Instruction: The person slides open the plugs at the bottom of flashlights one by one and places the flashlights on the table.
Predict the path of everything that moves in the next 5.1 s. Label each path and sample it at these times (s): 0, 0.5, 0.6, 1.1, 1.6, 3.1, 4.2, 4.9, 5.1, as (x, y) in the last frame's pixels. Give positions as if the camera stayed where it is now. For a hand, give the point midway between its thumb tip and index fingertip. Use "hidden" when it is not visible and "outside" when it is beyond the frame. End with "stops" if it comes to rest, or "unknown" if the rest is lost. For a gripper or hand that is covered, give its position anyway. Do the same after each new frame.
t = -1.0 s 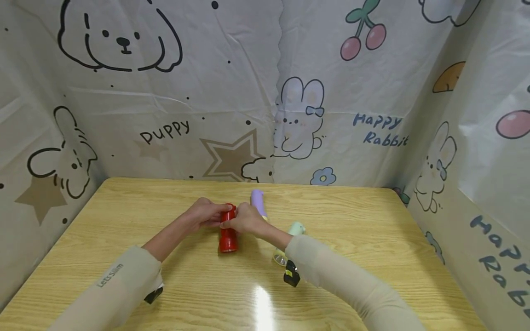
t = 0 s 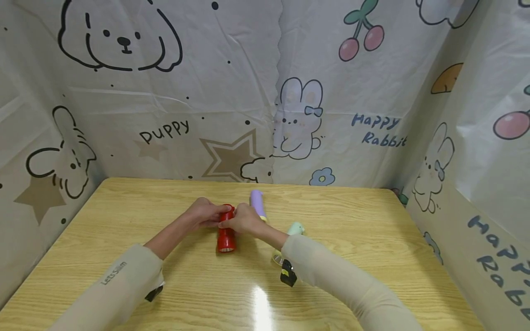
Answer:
right hand: (222, 224) (222, 223) (222, 223) (222, 222) (222, 221) (220, 222) (236, 209) (245, 197) (247, 196)

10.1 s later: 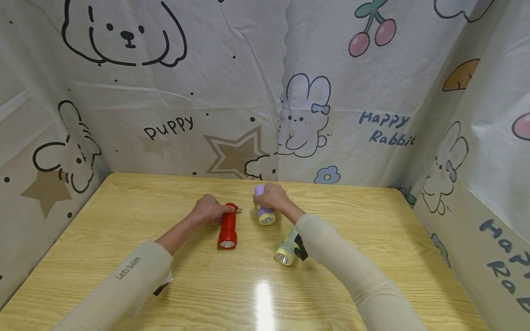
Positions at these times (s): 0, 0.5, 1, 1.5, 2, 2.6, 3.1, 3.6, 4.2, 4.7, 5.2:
purple flashlight: (264, 208) (264, 204) (262, 203) (261, 199) (261, 195) (263, 191) (260, 190) (261, 191) (262, 191) (266, 193) (270, 193)
right hand: (255, 199) (254, 194) (253, 195) (254, 193) (254, 190) (257, 183) (256, 185) (256, 185) (257, 185) (259, 187) (264, 188)

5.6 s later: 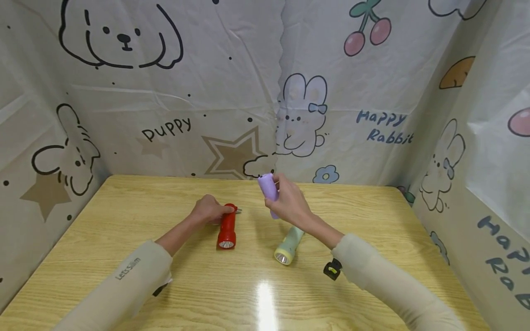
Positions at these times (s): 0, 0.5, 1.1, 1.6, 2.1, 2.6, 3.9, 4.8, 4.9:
left hand: (225, 211) (224, 211) (224, 210) (220, 206) (223, 197) (227, 181) (243, 172) (255, 175) (255, 175)

